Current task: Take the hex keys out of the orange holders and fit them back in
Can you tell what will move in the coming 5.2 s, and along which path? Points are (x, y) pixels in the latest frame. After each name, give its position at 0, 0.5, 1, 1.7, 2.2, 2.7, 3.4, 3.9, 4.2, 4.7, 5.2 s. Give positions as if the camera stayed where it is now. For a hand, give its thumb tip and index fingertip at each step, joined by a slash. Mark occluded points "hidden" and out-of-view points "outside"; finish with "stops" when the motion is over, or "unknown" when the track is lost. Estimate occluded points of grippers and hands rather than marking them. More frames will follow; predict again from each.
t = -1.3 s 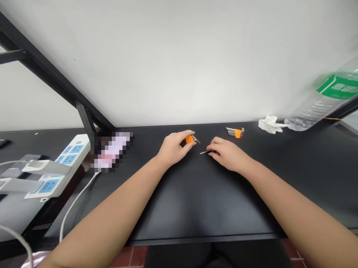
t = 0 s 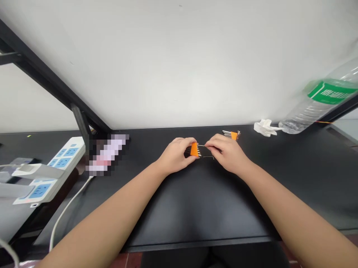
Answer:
small silver hex key: (208, 157) (208, 157) (208, 157) (208, 157) (208, 157) (207, 158) (206, 160) (207, 145) (204, 145) (205, 145) hidden
left hand: (197, 156)/(197, 144) (198, 157)/(198, 145) (198, 157)/(198, 145) (200, 159)/(202, 146) (199, 157)/(201, 144) (201, 159)/(203, 144) (198, 153)/(200, 143) (197, 153)/(199, 139) (199, 155)/(201, 143) (199, 156)/(202, 145) (200, 156)/(204, 147)
right hand: (211, 146)/(205, 149) (210, 149)/(203, 152) (212, 147)/(205, 150) (211, 151)/(206, 156) (213, 148)/(206, 151) (209, 149)/(206, 151) (215, 162)/(214, 164) (212, 151)/(208, 148) (211, 148)/(205, 150) stops

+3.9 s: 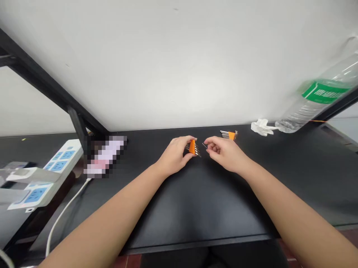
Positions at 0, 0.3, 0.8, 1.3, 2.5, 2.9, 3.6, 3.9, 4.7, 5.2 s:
orange hex key holder: (192, 147) (194, 149) (196, 151) (197, 155) (177, 137) stops
orange hex key holder: (232, 136) (232, 136) (232, 136) (232, 136) (194, 159) (196, 157) stops
left hand: (195, 154)/(196, 140) (197, 156)/(199, 144) (197, 157)/(200, 146) (198, 157)/(202, 148) (203, 169)/(193, 156) (196, 162)/(197, 155) (196, 163)/(197, 155) stops
right hand: (210, 151)/(206, 149) (208, 149)/(203, 151) (208, 149)/(203, 152) (207, 151)/(201, 153) (207, 152)/(203, 149) (201, 157)/(200, 155) (204, 153)/(199, 146) (205, 153)/(199, 151) (203, 155)/(202, 157) (208, 154)/(207, 153)

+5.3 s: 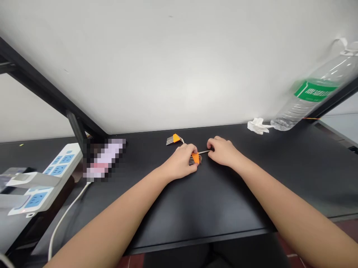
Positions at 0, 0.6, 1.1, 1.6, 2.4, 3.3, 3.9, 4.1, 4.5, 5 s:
largest silver hex key: (204, 152) (208, 145) (210, 146) stops
large silver hex key: hidden hidden (204, 155) (210, 154) (211, 152) hidden hidden (212, 150) stops
medium silver hex key: hidden hidden hidden hidden hidden (201, 159) (206, 161) (209, 159) (211, 153) hidden
right hand: (211, 152)/(210, 150) (213, 148)/(210, 147) (208, 155)/(208, 150) (216, 150)/(214, 143) (222, 152)/(213, 151) (204, 158)/(205, 160) (214, 160)/(212, 159) (218, 157)/(214, 149) (220, 152)/(215, 150) (202, 162)/(207, 164)

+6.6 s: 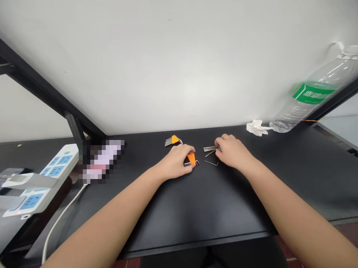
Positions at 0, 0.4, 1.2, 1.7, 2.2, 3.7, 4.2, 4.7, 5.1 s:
thin silver hex key: (211, 163) (203, 171) (205, 173) (206, 175) (206, 175) (206, 175) (206, 175) (206, 175) (203, 160)
small silver hex key: (197, 162) (197, 159) (199, 163) (209, 159) (209, 151) hidden hidden hidden hidden
left hand: (193, 165)/(195, 155) (192, 163)/(196, 153) (193, 166)/(197, 157) (192, 166)/(196, 157) (192, 166)/(196, 157) (190, 163)/(194, 153) (191, 162)/(194, 151) (191, 162)/(195, 147) (191, 161)/(195, 147)
right hand: (220, 150)/(217, 149) (211, 170)/(211, 173) (202, 165)/(203, 167) (218, 157)/(215, 153) (218, 152)/(213, 150) (226, 154)/(224, 153) (213, 154)/(213, 160) (214, 155)/(213, 154) (208, 160)/(209, 164)

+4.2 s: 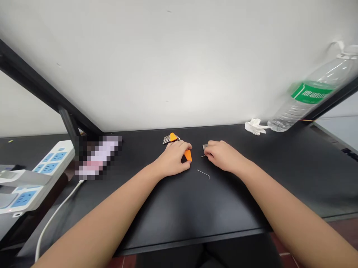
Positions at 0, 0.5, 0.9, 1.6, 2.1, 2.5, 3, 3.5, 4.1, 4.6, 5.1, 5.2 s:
orange hex key holder: (188, 156) (188, 155) (188, 155) (188, 153) (189, 152) (187, 148) (193, 156) (194, 159) (192, 155) (187, 149) (189, 151) (189, 151)
largest silver hex key: (206, 144) (206, 144) (206, 144) (211, 141) (214, 142) (206, 137) (194, 150) (186, 150) (186, 146) (183, 139) stops
large silver hex key: (209, 146) (209, 146) (209, 146) (209, 146) (209, 146) (209, 146) (209, 146) (209, 146) (209, 145) (211, 144) (192, 145) (193, 145)
thin silver hex key: (204, 173) (204, 173) (201, 160) hidden hidden hidden hidden hidden hidden hidden hidden hidden
left hand: (188, 162)/(192, 151) (188, 161)/(192, 146) (189, 161)/(193, 146) (189, 159)/(192, 146) (184, 152)/(188, 150) (185, 149)/(189, 143) (195, 153)/(195, 146) (196, 157)/(190, 153) (193, 153)/(191, 151) (187, 146)/(189, 144) (190, 149)/(187, 148) (191, 149)/(187, 148)
right hand: (211, 154)/(211, 159) (212, 154)/(210, 153) (205, 159)/(206, 163) (218, 142)/(215, 145) (223, 148)/(221, 147) (215, 142)/(213, 141) (207, 149)/(199, 151) (219, 144)/(215, 144) (221, 147)/(219, 148) (220, 147)/(219, 147) (208, 144)/(202, 147) (209, 144)/(203, 147)

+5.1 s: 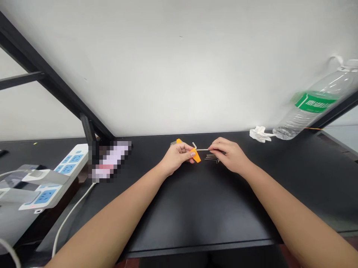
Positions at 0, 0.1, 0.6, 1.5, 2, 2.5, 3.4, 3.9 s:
medium silver hex key: (211, 155) (211, 155) (215, 153) (219, 151) (206, 151) (205, 152) (204, 158) (203, 155)
left hand: (198, 154)/(194, 152) (198, 154)/(194, 153) (201, 159)/(197, 157) (198, 155)/(192, 152) (199, 155)/(195, 153) (198, 155)/(196, 154) (201, 159)/(198, 156) (200, 162)/(200, 156)
right hand: (214, 150)/(209, 152) (215, 149)/(209, 152) (215, 156)/(207, 159) (228, 154)/(226, 155) (215, 150)/(210, 152) (216, 150)/(208, 154) (206, 160)/(201, 158) (206, 157)/(204, 159)

